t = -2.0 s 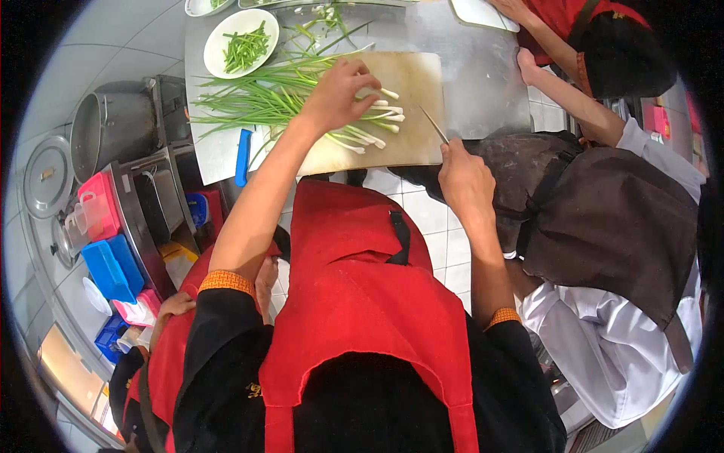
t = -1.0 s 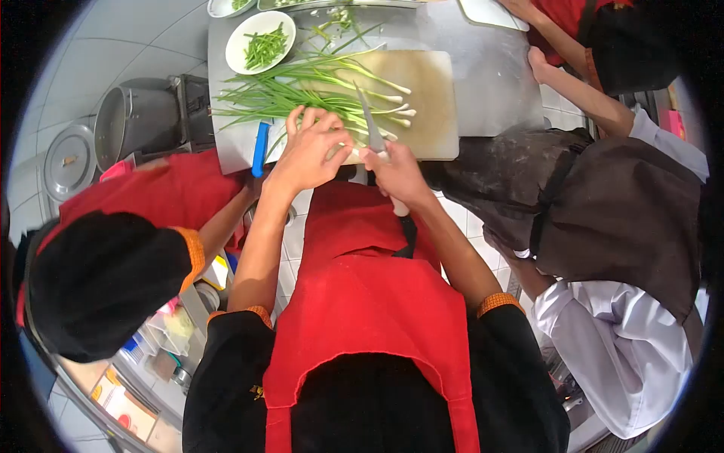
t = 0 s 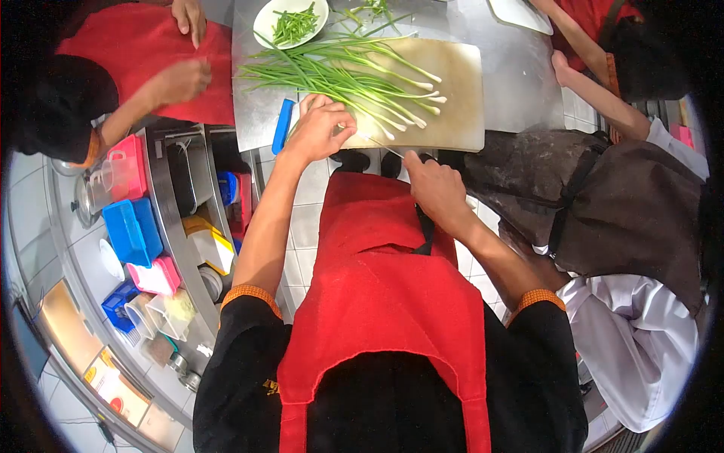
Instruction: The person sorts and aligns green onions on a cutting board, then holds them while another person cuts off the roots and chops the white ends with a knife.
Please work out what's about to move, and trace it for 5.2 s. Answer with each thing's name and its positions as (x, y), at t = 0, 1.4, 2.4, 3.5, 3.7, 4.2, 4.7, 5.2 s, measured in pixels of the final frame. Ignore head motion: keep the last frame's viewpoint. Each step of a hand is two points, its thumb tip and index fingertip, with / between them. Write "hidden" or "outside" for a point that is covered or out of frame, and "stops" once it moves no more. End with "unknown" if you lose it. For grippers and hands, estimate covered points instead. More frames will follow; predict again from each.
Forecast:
bunch of green onions: (342, 82) (342, 82) (342, 82) (348, 81) (337, 74) (343, 73) (370, 51) (451, 53)
white-handled knife: (396, 154) (395, 146) hidden (463, 73) stops
left hand: (352, 130)/(350, 129) (352, 126)/(347, 126) (363, 132)/(343, 118) (360, 108)/(362, 108) (369, 93)/(379, 99) (382, 84)/(387, 92) (436, 79)/(412, 54) (490, 76)/(458, 24)
right hand: (415, 169)/(416, 164) (419, 163)/(416, 158) (417, 46)/(411, 39) (397, 79)/(412, 61) (389, 109)/(401, 81) (399, 99)/(401, 91) (415, 125)/(418, 97) (417, 88)/(429, 63)

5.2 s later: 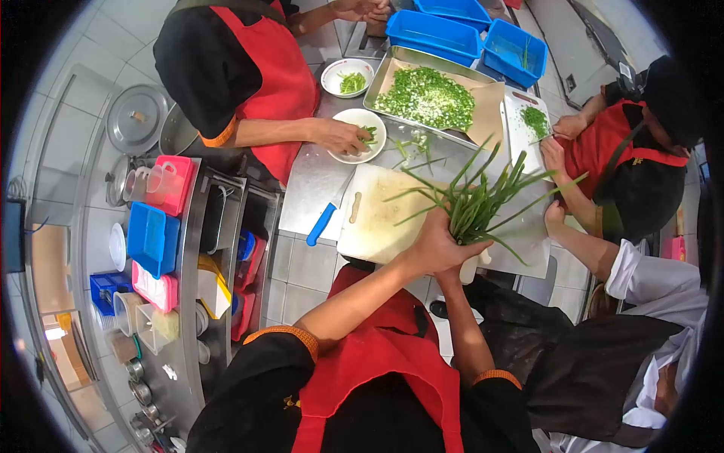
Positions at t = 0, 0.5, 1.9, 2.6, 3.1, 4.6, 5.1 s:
bunch of green onions: (466, 213) (407, 185) (330, 224) (319, 218) (303, 234) (395, 250) (391, 252)
left hand: (486, 242)/(476, 198) (445, 211)/(435, 186) (331, 205)/(343, 208) (329, 208)/(332, 198) (299, 222)/(303, 198) (423, 275)/(431, 246) (409, 259)/(420, 243)
right hand: (434, 233)/(448, 215) (429, 233)/(438, 225) (430, 227)/(403, 214) (392, 254)/(385, 247) (578, 279)/(563, 270) (427, 291)/(427, 285) (434, 285)/(434, 283)

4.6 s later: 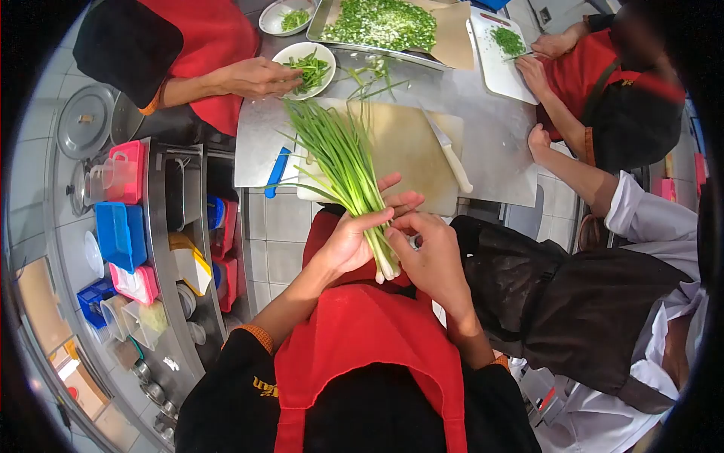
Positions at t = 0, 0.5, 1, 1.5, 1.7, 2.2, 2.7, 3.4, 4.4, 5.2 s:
bunch of green onions: (355, 187) (350, 189) (336, 176) (347, 173) (349, 173) (349, 169) (351, 172) (350, 164) (325, 164) (324, 149)
left hand: (391, 212)/(399, 176) (373, 195)/(385, 175) (362, 172)/(365, 180) (381, 176)/(389, 187) (374, 176)/(385, 187) (367, 170)/(373, 196) (380, 181)/(387, 198) (395, 185)/(416, 195) (171, 180)/(177, 188) (388, 164)/(393, 159)
right hand: (399, 231)/(399, 223) (405, 223)/(406, 220) (400, 211)/(406, 218) (391, 209)/(397, 198) (388, 220)/(396, 202) (446, 208)/(436, 181) (417, 179)/(422, 163) (396, 220)/(407, 201) (385, 181)/(394, 172) (414, 157)/(420, 150)

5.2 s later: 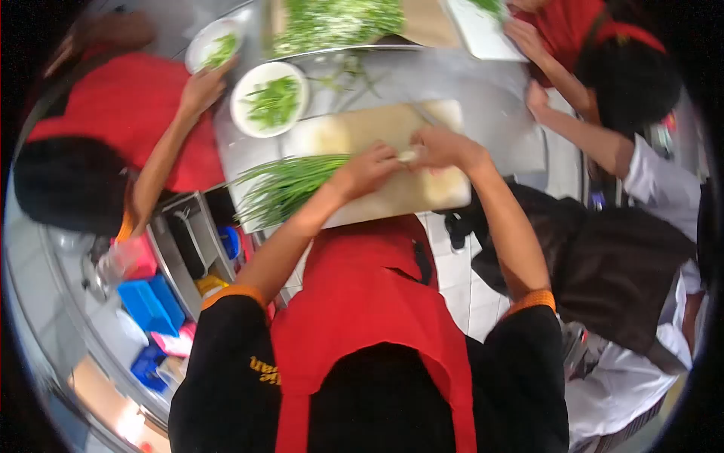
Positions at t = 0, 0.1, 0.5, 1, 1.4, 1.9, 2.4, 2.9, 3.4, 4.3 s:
bunch of green onions: (322, 177) (329, 172) (343, 168) (345, 169) (348, 171) (348, 170) (355, 171) (347, 170) (349, 170) (350, 165)
white-handled knife: (432, 121) (432, 121) (444, 133) (430, 145) (394, 127) (435, 156) (424, 173) (430, 176) (428, 173) (420, 171)
left hand: (392, 174)/(397, 169) (395, 175)/(398, 169) (408, 173)/(405, 160) (407, 172)/(415, 156) (409, 170)/(418, 159) (410, 169)/(418, 156) (416, 172)/(422, 159) (413, 171)/(419, 161) (417, 172)/(422, 161) (413, 164)/(419, 157)
right hand: (417, 162)/(420, 149) (442, 142)/(442, 127) (455, 160)/(456, 136) (439, 161)/(443, 149) (421, 142)/(419, 133) (438, 173)/(443, 167) (433, 186)/(438, 189) (438, 191)/(442, 195) (438, 191)/(443, 191) (431, 189)/(436, 189)

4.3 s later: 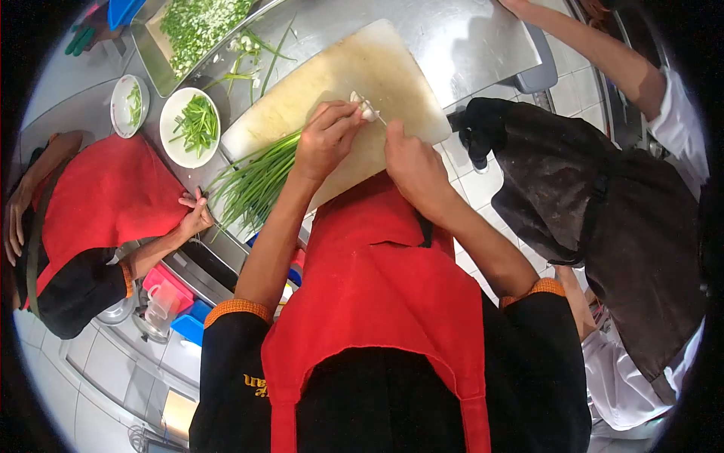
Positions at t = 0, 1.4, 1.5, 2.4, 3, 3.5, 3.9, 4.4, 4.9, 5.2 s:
white-handled knife: (380, 119) (405, 155) (397, 145) (377, 120) (398, 145) (387, 135) (374, 120) (407, 162) (389, 138) (387, 136)
right hand: (393, 141)/(400, 138) (417, 180)/(423, 179) (411, 171)/(418, 169) (394, 147)/(398, 145) (409, 170)/(415, 166) (404, 161)/(408, 159) (390, 143)/(395, 142) (417, 186)/(423, 183) (401, 163)/(408, 160) (400, 161)/(407, 159)

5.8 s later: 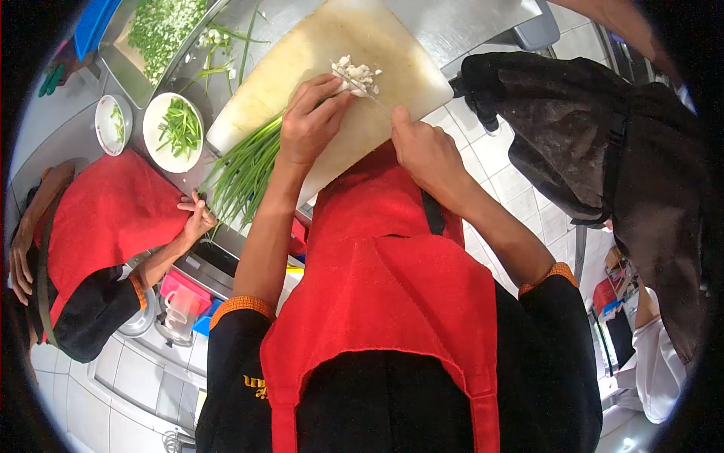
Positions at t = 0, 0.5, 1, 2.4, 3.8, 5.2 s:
bunch of green onions: (271, 139) (270, 142) (270, 140) (270, 142) (270, 143) (266, 155)
white-handled knife: (381, 104) (357, 85) (410, 130) (411, 130) (399, 124) (378, 116)
right hand: (398, 127)/(406, 124) (381, 108)/(385, 106) (424, 152)/(431, 149) (425, 155)/(433, 154) (415, 149)/(419, 144) (387, 137)/(397, 135)

